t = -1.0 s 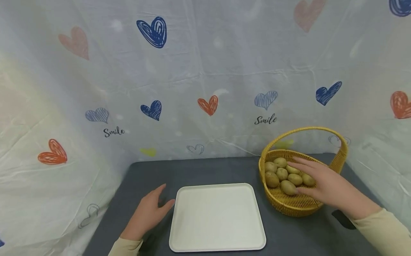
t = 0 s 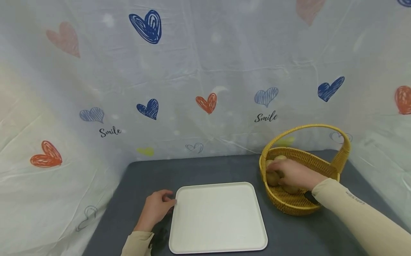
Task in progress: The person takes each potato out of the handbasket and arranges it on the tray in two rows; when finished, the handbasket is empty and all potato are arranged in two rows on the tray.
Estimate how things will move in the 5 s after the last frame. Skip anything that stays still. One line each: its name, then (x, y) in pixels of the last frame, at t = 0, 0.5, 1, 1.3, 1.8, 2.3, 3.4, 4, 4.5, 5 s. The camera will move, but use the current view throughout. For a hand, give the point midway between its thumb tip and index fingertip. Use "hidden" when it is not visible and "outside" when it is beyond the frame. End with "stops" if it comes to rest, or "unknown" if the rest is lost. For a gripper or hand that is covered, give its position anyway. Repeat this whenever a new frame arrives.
large brownish potato: (273, 178) (274, 180) (274, 182) (275, 183) (287, 180) (223, 192) (187, 197) stops
right hand: (271, 177) (270, 176) (270, 180) (271, 180) (285, 177) (221, 192) (186, 196) stops

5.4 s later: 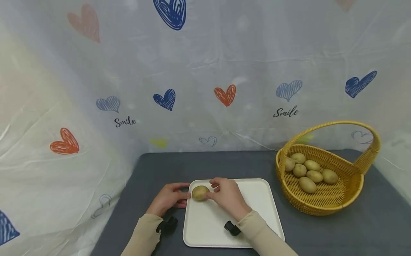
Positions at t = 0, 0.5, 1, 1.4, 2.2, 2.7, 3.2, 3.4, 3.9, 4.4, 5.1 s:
round tan potato: (289, 164) (289, 164) (289, 164) (289, 164) (289, 165) (296, 167) (290, 185) (272, 190) (230, 190) (222, 194) (222, 193)
right hand: (205, 190) (248, 202) (290, 172) (286, 160) (282, 164) (292, 166) (286, 185) (270, 189) (228, 191) (220, 193) (221, 193)

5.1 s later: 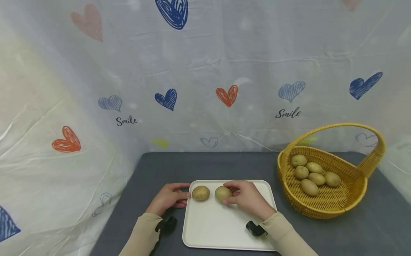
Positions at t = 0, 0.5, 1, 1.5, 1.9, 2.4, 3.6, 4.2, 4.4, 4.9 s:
right hand: (222, 194) (222, 194) (222, 195) (223, 194) (223, 194) (224, 192) (273, 194) (302, 159) stops

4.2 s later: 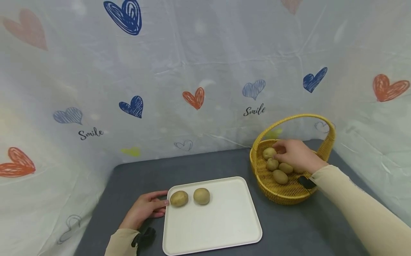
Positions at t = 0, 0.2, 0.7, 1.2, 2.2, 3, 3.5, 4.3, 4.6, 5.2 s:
yellowish oval potato: (270, 154) (270, 154) (268, 153) (268, 153) (263, 174) (219, 191) stops
right hand: (271, 152) (270, 151) (270, 151) (270, 152) (263, 172) (217, 189) (218, 189) (220, 192) stops

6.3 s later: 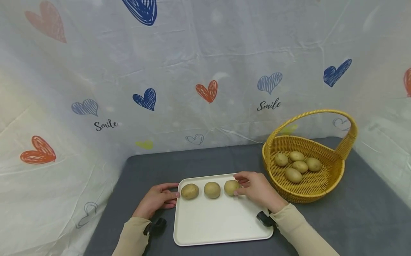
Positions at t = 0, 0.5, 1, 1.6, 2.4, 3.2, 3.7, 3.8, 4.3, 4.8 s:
pale yellow oval potato: (296, 156) (296, 156) (296, 156) (296, 156) (295, 157) (294, 154) (285, 167) (281, 172) (255, 183) (249, 185)
right hand: (233, 185) (231, 182) (234, 185) (283, 158) (294, 153) (289, 153) (282, 165) (278, 170) (254, 183) (246, 185)

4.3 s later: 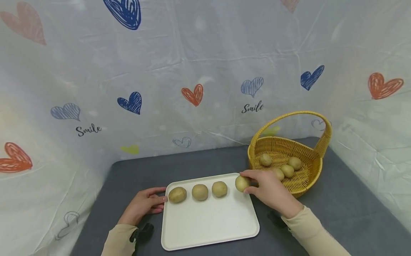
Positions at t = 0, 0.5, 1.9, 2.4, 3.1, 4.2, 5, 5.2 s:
small round potato: (266, 159) (266, 159) (266, 159) (266, 159) (266, 159) (265, 159) (271, 164) (267, 173)
right hand: (241, 183) (233, 185) (234, 186) (232, 185) (263, 180) (263, 158) (267, 164) (264, 174)

